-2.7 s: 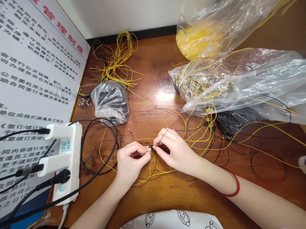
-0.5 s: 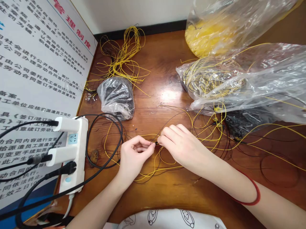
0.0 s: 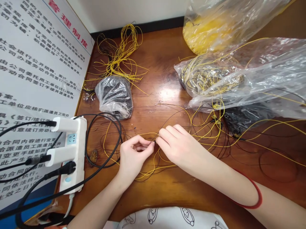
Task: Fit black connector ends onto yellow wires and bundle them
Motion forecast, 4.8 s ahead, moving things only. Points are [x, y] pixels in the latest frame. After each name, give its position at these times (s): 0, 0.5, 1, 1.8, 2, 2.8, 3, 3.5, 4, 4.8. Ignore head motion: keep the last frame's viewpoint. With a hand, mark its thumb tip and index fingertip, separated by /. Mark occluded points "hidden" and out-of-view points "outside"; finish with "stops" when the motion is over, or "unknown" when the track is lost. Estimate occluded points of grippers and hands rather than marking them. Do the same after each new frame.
left hand: [154, 144]/[152, 147] [153, 144]/[148, 150] [152, 143]/[144, 147] [152, 144]/[144, 148] [152, 143]/[144, 147] [152, 142]/[145, 148] [152, 142]/[146, 148] [152, 142]/[145, 148] [152, 142]/[146, 148] [152, 143]/[148, 149]
right hand: [160, 140]/[162, 146] [157, 141]/[160, 146] [156, 137]/[158, 142] [156, 140]/[157, 144] [157, 140]/[158, 144] [156, 140]/[158, 144] [157, 140]/[158, 144] [156, 141]/[157, 146] [156, 144]/[157, 148] [155, 147]/[154, 152]

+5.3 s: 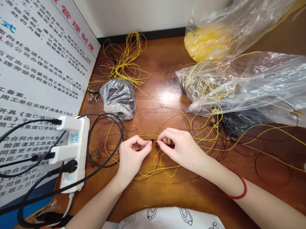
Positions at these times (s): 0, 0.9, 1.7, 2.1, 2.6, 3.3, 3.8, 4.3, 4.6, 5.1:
right hand: [160, 140]/[161, 145] [158, 142]/[159, 148] [153, 144]/[153, 142] [154, 140]/[155, 143] [156, 140]/[156, 144] [156, 139]/[157, 144] [156, 139]/[157, 144] [155, 139]/[158, 145] [154, 139]/[153, 139] [154, 139]/[153, 140]

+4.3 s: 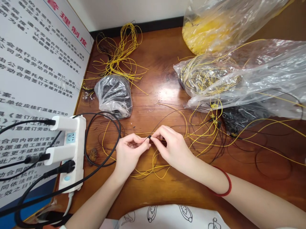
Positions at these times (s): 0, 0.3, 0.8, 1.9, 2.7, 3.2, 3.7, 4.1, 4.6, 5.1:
left hand: [150, 140]/[144, 147] [149, 139]/[143, 144] [150, 139]/[142, 144] [151, 142]/[143, 146] [152, 139]/[141, 144] stops
right hand: [153, 136]/[155, 143] [152, 136]/[151, 137] [152, 136]/[151, 138] [153, 138]/[153, 145] [153, 139]/[153, 143] [151, 139]/[152, 144] [152, 141]/[155, 149] [153, 139]/[153, 141] [154, 139]/[153, 141] [153, 140]/[149, 141]

